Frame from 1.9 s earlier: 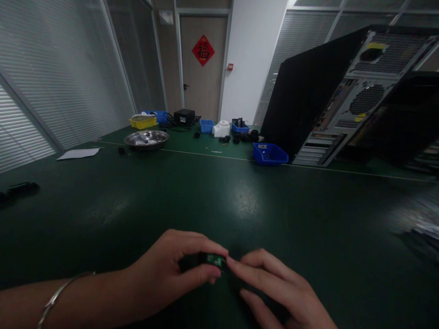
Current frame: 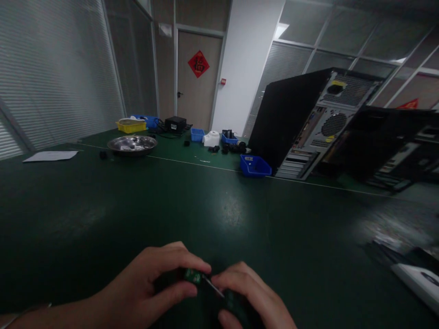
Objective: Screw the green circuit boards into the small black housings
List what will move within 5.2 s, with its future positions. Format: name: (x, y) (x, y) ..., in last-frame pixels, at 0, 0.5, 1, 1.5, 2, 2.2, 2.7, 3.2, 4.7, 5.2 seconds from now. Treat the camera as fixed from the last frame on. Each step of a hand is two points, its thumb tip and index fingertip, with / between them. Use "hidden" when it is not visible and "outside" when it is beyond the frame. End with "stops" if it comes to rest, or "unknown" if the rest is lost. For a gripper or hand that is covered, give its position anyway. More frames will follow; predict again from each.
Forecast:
green-handled screwdriver: (231, 302) (236, 310) (236, 315) (234, 313) (234, 311) (234, 311) (238, 309) (241, 300) (248, 310) (238, 319)
green circuit board: (193, 276) (194, 280) (194, 283) (196, 282) (194, 278) (196, 279) (197, 275) hidden (218, 303) (211, 310)
small black housing: (196, 275) (200, 280) (199, 284) (202, 288) (200, 283) (202, 282) (202, 284) hidden (208, 303) (206, 305)
left hand: (195, 286)/(213, 272) (188, 289)/(213, 276) (197, 295)/(214, 281) (201, 293)/(213, 282) (197, 293)/(212, 277) (194, 292)/(213, 274) (201, 283)/(212, 275) outside outside/(226, 287) outside/(217, 290)
right hand: (224, 314)/(211, 289) (227, 318)/(209, 297) (230, 317)/(207, 300) (229, 316)/(207, 303) (227, 314)/(207, 302) (228, 315)/(209, 300) (229, 308)/(209, 291) (232, 306)/(215, 288) (220, 324)/(222, 303) (216, 326)/(212, 316)

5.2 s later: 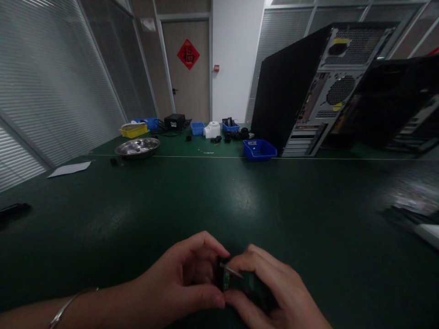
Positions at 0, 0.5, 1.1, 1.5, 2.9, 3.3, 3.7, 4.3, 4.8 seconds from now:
green-handled screwdriver: (251, 285) (255, 278) (256, 275) (249, 261) (248, 279) (248, 281) (247, 270) (245, 284) (246, 272)
green circuit board: (226, 279) (218, 268) (209, 255) (205, 249) (208, 256) (209, 256) (208, 253) (216, 254) (204, 249)
small black housing: (220, 275) (192, 206) (183, 197) (211, 251) (210, 254) (210, 254) (212, 250) (217, 251) (210, 250)
left hand: (227, 309)/(229, 262) (194, 206)/(199, 194) (184, 196)/(191, 186) (207, 258)/(218, 243) (213, 269)/(224, 253) (214, 269)/(225, 254) (213, 266)/(215, 251) (212, 278)/(227, 245) (207, 258)/(221, 246)
right hand: (232, 292)/(227, 284) (239, 283)/(228, 256) (241, 278)/(228, 267) (243, 269)/(228, 245) (241, 280)/(215, 260) (238, 277)/(213, 258) (242, 279)/(220, 249) (238, 292)/(212, 270) (243, 279)/(224, 261)

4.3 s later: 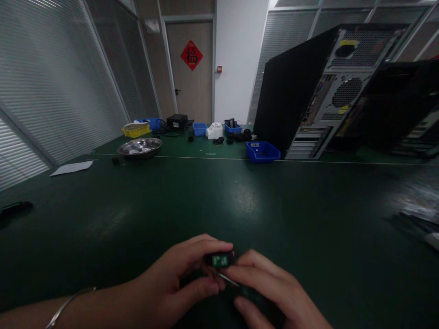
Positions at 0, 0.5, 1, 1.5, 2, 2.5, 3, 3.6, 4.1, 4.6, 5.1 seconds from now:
green-handled screwdriver: (250, 293) (251, 281) (251, 286) (254, 279) (256, 273) (243, 305) (267, 279) (256, 295) (247, 313) (261, 302) (254, 275)
green circuit board: (219, 260) (207, 254) (211, 263) (212, 259) (222, 309) (229, 310) (237, 274) (227, 291) hidden hidden hidden
small black housing: (221, 258) (213, 256) (216, 266) (216, 264) (217, 306) (215, 308) (221, 270) (220, 289) (221, 277) (189, 209) (210, 250)
left hand: (216, 286)/(232, 252) (210, 265)/(224, 252) (215, 274)/(229, 260) (214, 261)/(226, 258) (217, 319)/(252, 305) outside/(221, 296) (223, 302)/(228, 260) outside/(228, 282) (227, 300)/(228, 276) (191, 209)/(197, 203) (211, 257)/(224, 246)
right hand: (242, 302)/(216, 278) (247, 288)/(228, 268) (245, 289)/(225, 272) (247, 281)/(229, 263) (249, 276)/(231, 260) outside/(224, 294) (240, 287)/(237, 273) (229, 306)/(228, 287) (224, 319)/(219, 293) (239, 304)/(226, 279) (246, 290)/(228, 261)

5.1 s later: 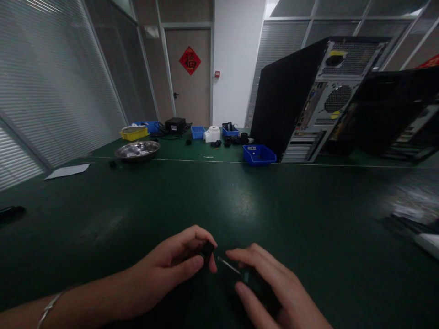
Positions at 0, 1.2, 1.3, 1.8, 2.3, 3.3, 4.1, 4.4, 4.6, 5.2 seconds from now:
green-handled screwdriver: (250, 278) (247, 291) (246, 290) (248, 289) (245, 288) (247, 289) (246, 285) (252, 273) (250, 274) (244, 293)
green circuit board: hidden (203, 271) (203, 271) (203, 264) (204, 264) (206, 264) (205, 261) hidden hidden hidden
small black housing: (206, 253) (208, 272) (207, 272) (207, 266) (203, 256) (211, 266) (211, 268) (210, 291) (209, 294) (206, 300)
left hand: (207, 260)/(220, 249) (214, 288)/(222, 269) (213, 287)/(223, 268) (214, 278)/(222, 264) (211, 278)/(215, 251) (211, 275)/(223, 263) (212, 271)/(219, 261) (214, 293)/(224, 299) (215, 322)/outside outside/(215, 299)
right hand: (242, 293)/(224, 264) (239, 297)/(217, 277) (239, 297)/(217, 278) (239, 295)/(218, 277) (240, 299)/(220, 278) (238, 292)/(218, 276) (237, 291)/(218, 271) (243, 274)/(227, 257) (241, 277)/(225, 260) (239, 311)/(219, 292)

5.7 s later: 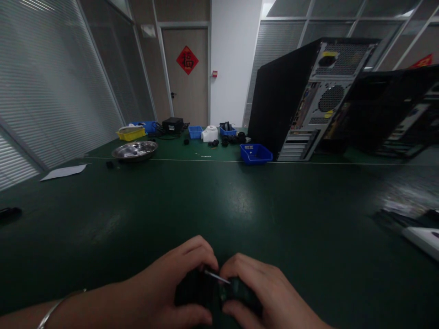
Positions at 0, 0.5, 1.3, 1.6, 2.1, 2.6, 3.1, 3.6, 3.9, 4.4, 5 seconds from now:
green-handled screwdriver: (238, 290) (245, 285) (238, 294) (238, 297) (245, 283) (251, 276) (248, 277) (247, 276) (247, 271) (240, 274) (245, 271)
green circuit board: (222, 292) (222, 280) (216, 294) hidden hidden hidden hidden (171, 197) (181, 212) (193, 235) (197, 232)
small black housing: (208, 291) (214, 286) (210, 292) (211, 279) (193, 221) (173, 192) (172, 194) (173, 195) (183, 210) (196, 233) (199, 227)
left hand: (208, 325)/(217, 286) outside/(218, 275) outside/(216, 282) (221, 298)/(221, 275) (194, 220)/(206, 207) (172, 195)/(176, 180) (174, 197)/(177, 182) (175, 198)/(178, 184) (185, 209)/(189, 194) (197, 236)/(206, 219) (199, 233)/(205, 223)
right hand: (232, 308)/(221, 293) (229, 295)/(226, 278) (221, 311)/(218, 294) (219, 317)/(219, 297) (230, 292)/(221, 271) (235, 284)/(228, 271) (235, 284)/(229, 275) (234, 286)/(228, 276) (233, 277)/(228, 267) (226, 278)/(221, 271) (232, 278)/(226, 268)

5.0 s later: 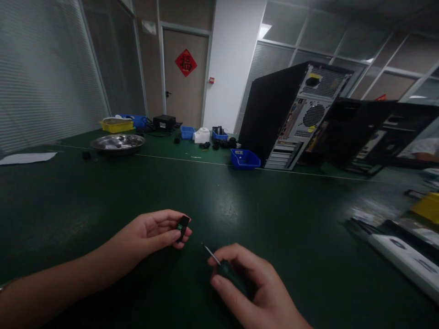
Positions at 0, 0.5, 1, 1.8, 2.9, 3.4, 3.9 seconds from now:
green-handled screwdriver: (228, 273) (225, 259) (218, 264) (217, 277) hidden hidden hidden
green circuit board: (180, 231) (181, 238) (187, 242) (189, 255) (186, 259) (186, 257) (187, 262)
small black housing: (183, 227) (185, 235) (189, 239) (192, 253) (190, 255) (192, 253) (192, 258)
left hand: (182, 233)/(190, 222) (186, 237)/(193, 221) (188, 250)/(198, 233) (187, 266)/(200, 247) stops
right hand: (215, 282)/(209, 271) (220, 273)/(210, 233) (215, 277)/(207, 239) (210, 292)/(198, 253) unknown

